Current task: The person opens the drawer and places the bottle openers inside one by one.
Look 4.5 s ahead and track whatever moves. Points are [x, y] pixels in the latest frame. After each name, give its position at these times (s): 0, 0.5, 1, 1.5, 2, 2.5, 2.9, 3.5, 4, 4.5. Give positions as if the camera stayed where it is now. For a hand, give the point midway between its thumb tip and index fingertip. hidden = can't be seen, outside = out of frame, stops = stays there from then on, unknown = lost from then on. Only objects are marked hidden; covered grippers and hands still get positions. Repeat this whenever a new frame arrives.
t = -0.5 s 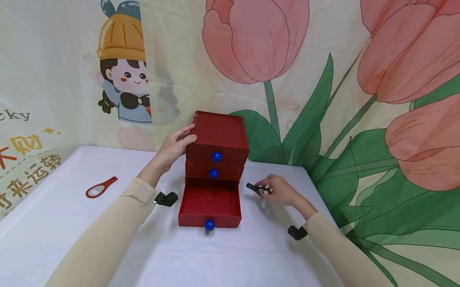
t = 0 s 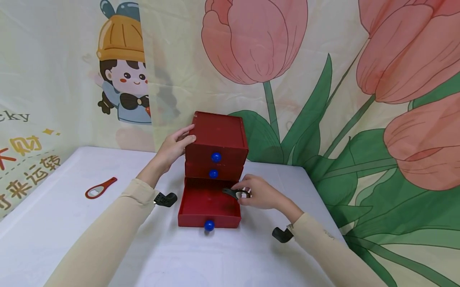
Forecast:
black bottle opener: [236, 193] [214, 198] [205, 201] [200, 205] stops
right hand: [233, 197] [212, 202] [202, 205] [197, 207] [202, 204] [231, 186] [251, 156] [244, 134] stops

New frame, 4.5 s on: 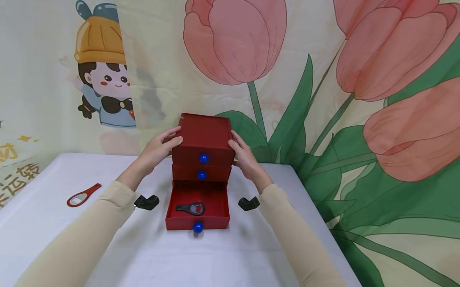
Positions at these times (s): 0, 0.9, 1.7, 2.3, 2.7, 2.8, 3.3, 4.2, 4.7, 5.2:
red bottle opener: [83, 195] [83, 195] [83, 195] [87, 192] [95, 192] [98, 191] [131, 189] [188, 193] [203, 199] [210, 205]
left hand: [178, 131] [127, 143] [91, 185] [84, 194] [90, 195] [94, 195] [131, 193] [186, 198] [201, 203] [207, 207]

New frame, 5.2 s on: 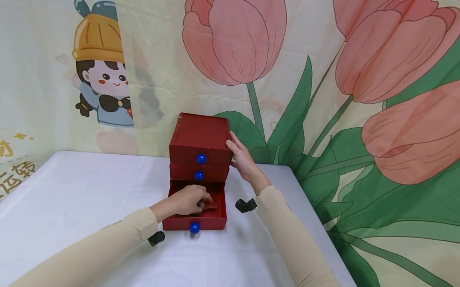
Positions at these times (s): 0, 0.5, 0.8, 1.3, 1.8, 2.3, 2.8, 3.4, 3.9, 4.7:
left hand: [205, 208] [206, 209] [205, 206] [193, 198] [170, 193] [156, 207] [157, 229] [180, 232] [192, 232] [194, 226]

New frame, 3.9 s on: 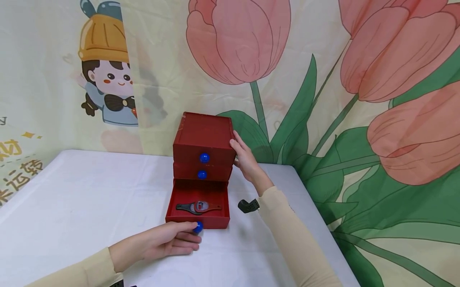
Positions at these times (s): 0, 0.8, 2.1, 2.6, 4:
red drawer with blue knob: [198, 210] [199, 207] [200, 197] [201, 193] hidden
left hand: [195, 231] [197, 225] [199, 204] [200, 199] unknown

